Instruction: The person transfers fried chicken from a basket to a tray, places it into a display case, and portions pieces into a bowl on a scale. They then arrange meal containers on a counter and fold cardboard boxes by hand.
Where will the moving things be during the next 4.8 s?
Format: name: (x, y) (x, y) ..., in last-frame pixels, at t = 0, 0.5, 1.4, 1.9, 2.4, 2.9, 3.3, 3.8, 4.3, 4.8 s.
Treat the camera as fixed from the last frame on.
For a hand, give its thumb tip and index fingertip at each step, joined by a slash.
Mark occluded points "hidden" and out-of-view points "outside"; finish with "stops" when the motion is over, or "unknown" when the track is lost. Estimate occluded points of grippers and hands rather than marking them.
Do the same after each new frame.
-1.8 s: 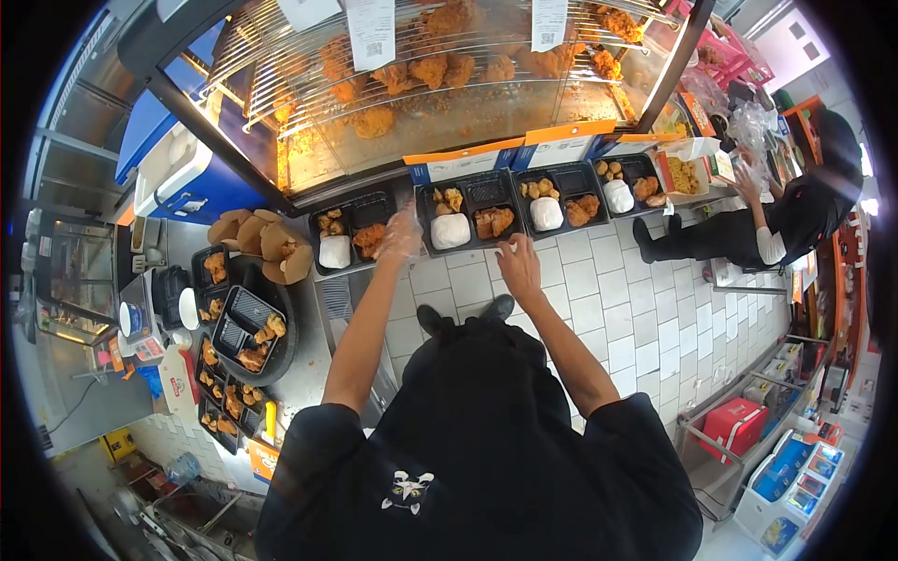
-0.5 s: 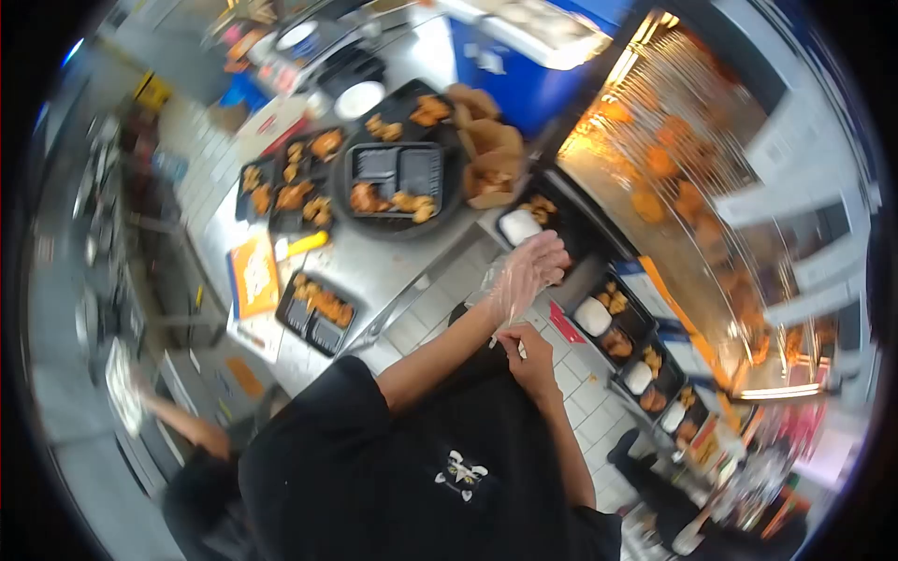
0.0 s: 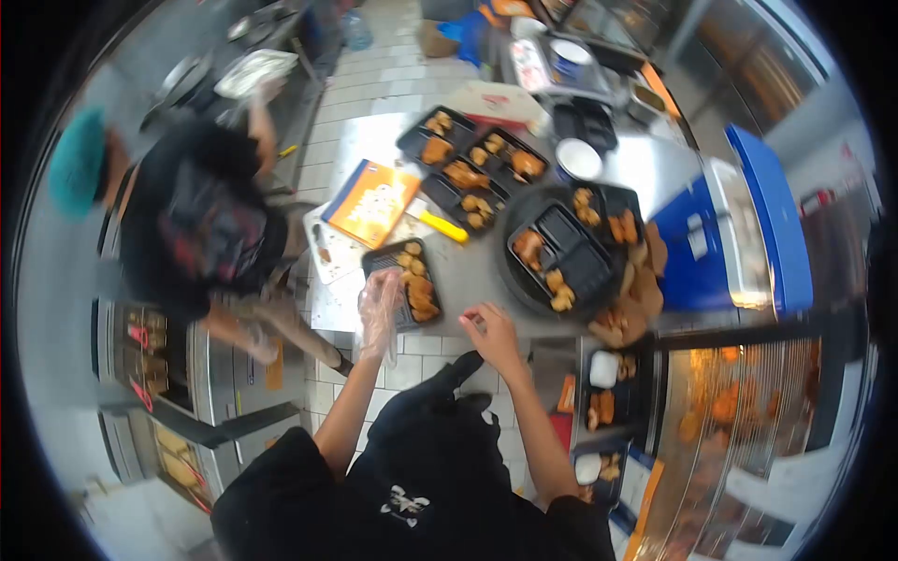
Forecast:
orange and blue cardboard meal box: (372, 203) (365, 201) (290, 203) (327, 269) (398, 380) (335, 405) (275, 415) (264, 417) (346, 435) (435, 432)
left hand: (396, 276)/(402, 276) (315, 323)/(317, 320) (282, 279)/(264, 260) (316, 288)/(267, 254) (352, 378)/(319, 336) (293, 443)/(254, 423) (240, 443)/(214, 428) (245, 418)/(246, 417) (314, 401)/(313, 392) (420, 403)/(411, 388)
right hand: (464, 318)/(469, 315) (366, 242)/(370, 214) (310, 224)/(301, 213) (357, 319)/(351, 306) (397, 361)/(388, 337) (356, 413)/(408, 390) (296, 421)/(298, 401) (290, 423)/(284, 403) (386, 468)/(390, 446) (461, 487)/(475, 467)

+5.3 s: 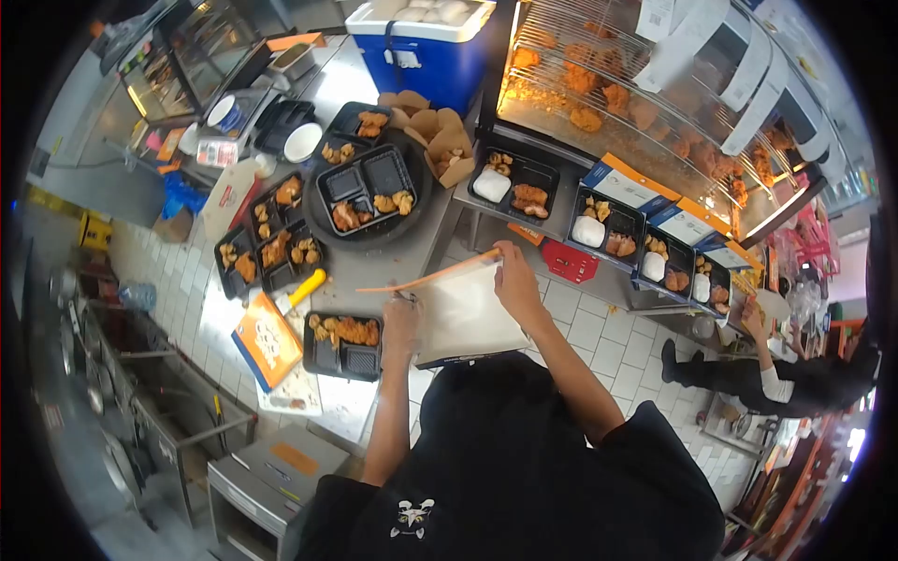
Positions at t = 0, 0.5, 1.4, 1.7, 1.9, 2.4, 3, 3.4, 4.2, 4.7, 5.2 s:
orange and blue cardboard meal box: (460, 306) (447, 289) (445, 282) (402, 279) (389, 280) (370, 243) (487, 194) (534, 166) (544, 171) stops
black meal tray with rice and chicken: (512, 182) (512, 182) (512, 182) (512, 182) (512, 186) (517, 207) (534, 237) (506, 208) (533, 202) stops
left hand: (415, 299)/(402, 289) (409, 294)/(403, 292) (395, 281)/(383, 277) (356, 297)/(346, 306) (340, 302)/(335, 309) (322, 273)/(329, 279) (439, 197)/(438, 199) (488, 162)/(493, 164) (489, 174)/(490, 161) (483, 206)/(484, 189) (485, 209)/(483, 202)
right hand: (499, 272)/(501, 245) (489, 258)/(487, 247) (483, 239)/(477, 232) (505, 200)/(499, 209) (504, 205)/(503, 213) (514, 232)/(529, 226) (549, 271)/(553, 255) (518, 238)/(517, 229) (532, 218)/(539, 226) (541, 210)/(542, 218) (545, 219)/(547, 220)

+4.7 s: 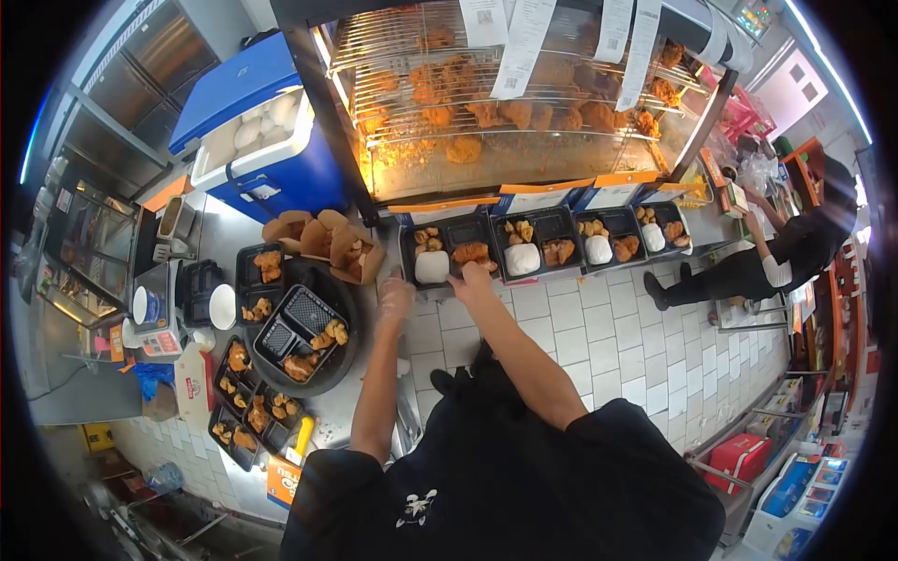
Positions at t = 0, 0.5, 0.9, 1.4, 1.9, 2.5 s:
right hand: (464, 262)/(470, 264) (472, 274)/(475, 270) (489, 274)/(483, 273) (493, 271)/(498, 283) (573, 263)/(595, 259) (602, 275)/(612, 276)

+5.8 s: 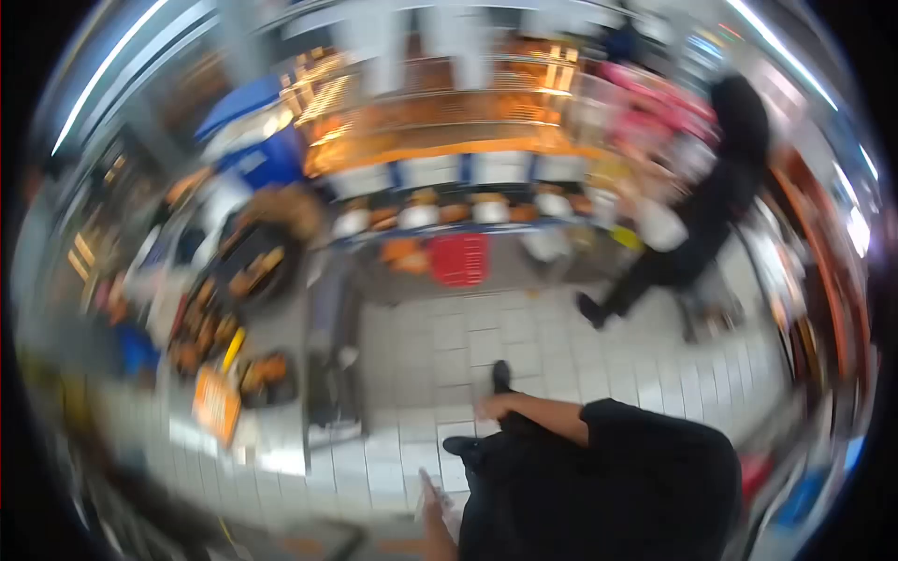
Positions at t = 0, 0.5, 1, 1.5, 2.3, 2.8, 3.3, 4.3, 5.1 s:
stack of flat white box blanks: hidden (771, 218) (771, 218) (771, 218) (771, 218) (771, 218) (760, 217) (805, 205) (779, 287)
left hand: (444, 487)/(434, 483) (402, 411)/(405, 414) (545, 419)/(535, 419) (645, 346)/(639, 352) (802, 338)/(796, 347) (798, 311)/(795, 319) (768, 358)/(763, 364) (793, 369)/(788, 374) (775, 416)/(769, 421)
right hand: (479, 422)/(482, 419) (588, 409)/(592, 415) (668, 416)/(665, 419) (707, 384)/(703, 386) (757, 418)/(754, 420) (807, 284)/(804, 282) (776, 229)/(777, 234) (816, 212)/(815, 208) (782, 298)/(784, 273)

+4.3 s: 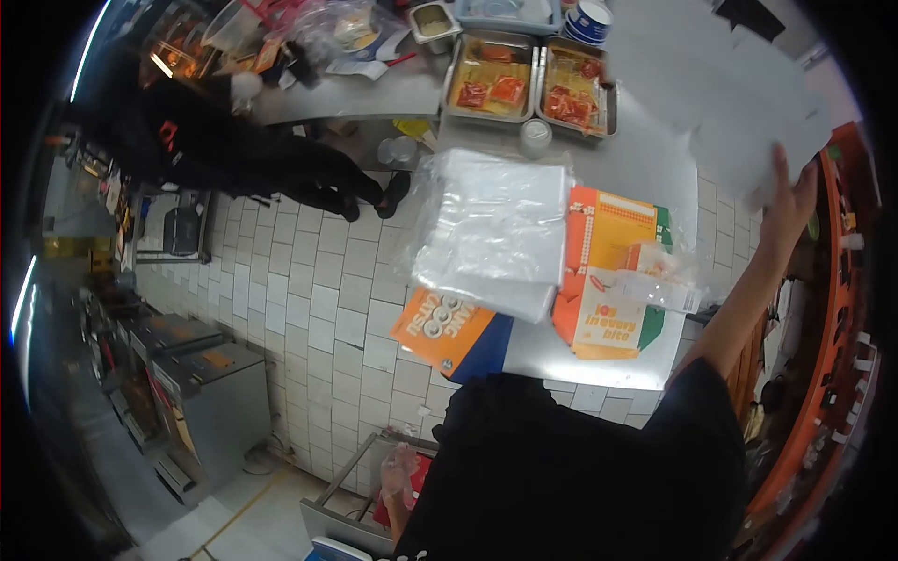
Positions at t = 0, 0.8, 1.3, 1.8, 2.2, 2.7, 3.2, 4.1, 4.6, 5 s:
stack of flat white box blanks: (730, 105) (522, 284) (519, 294) (521, 303) (523, 300) (524, 293) (524, 289) (347, 287) (210, 306) (162, 291)
left hand: (402, 449)/(408, 447) (384, 469)/(386, 465) (382, 456)/(385, 450) (380, 458)/(385, 454) (371, 447)/(378, 442) (392, 459)/(395, 451) (378, 461)/(382, 454) (287, 417)/(297, 418) (186, 368)/(203, 356) (144, 304)/(152, 298)
right hand: (773, 146)/(784, 138) (481, 316)/(484, 263) (479, 315)/(479, 274) (478, 321)/(474, 291) (479, 319)/(474, 287) (482, 320)/(480, 280) (481, 314)/(478, 275) (282, 296)/(281, 274) (162, 304)/(163, 302) (122, 293)/(123, 295)

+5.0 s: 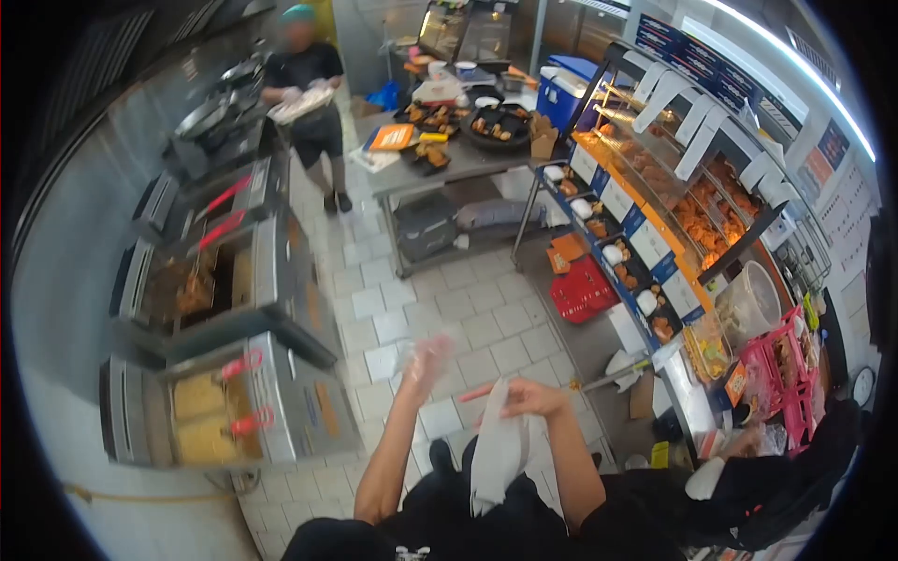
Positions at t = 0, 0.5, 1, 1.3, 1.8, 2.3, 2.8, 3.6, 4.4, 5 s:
stack of flat white box blanks: (498, 449) (487, 282) (486, 200) (470, 177) (463, 150) (450, 145) stops
single white and red folding box: hidden hidden hidden hidden hidden hidden (465, 95) (537, 127) (590, 166) (593, 169)
left hand: (398, 346)/(404, 341) (481, 183)/(482, 188) (487, 143)/(486, 145) (456, 120)/(452, 125) (429, 114)/(436, 125) (431, 127)/(427, 133) (465, 93)/(465, 95) (540, 122)/(542, 128) (584, 169)/(586, 161) (590, 171)/(589, 164)
right hand: (499, 421)/(476, 403) (505, 218)/(493, 215) (488, 142)/(483, 142) (472, 121)/(467, 123) (473, 106)/(472, 106) (452, 103)/(452, 102) (472, 86)/(474, 89) (548, 122)/(550, 126) (598, 163)/(598, 165) (597, 167)/(598, 167)

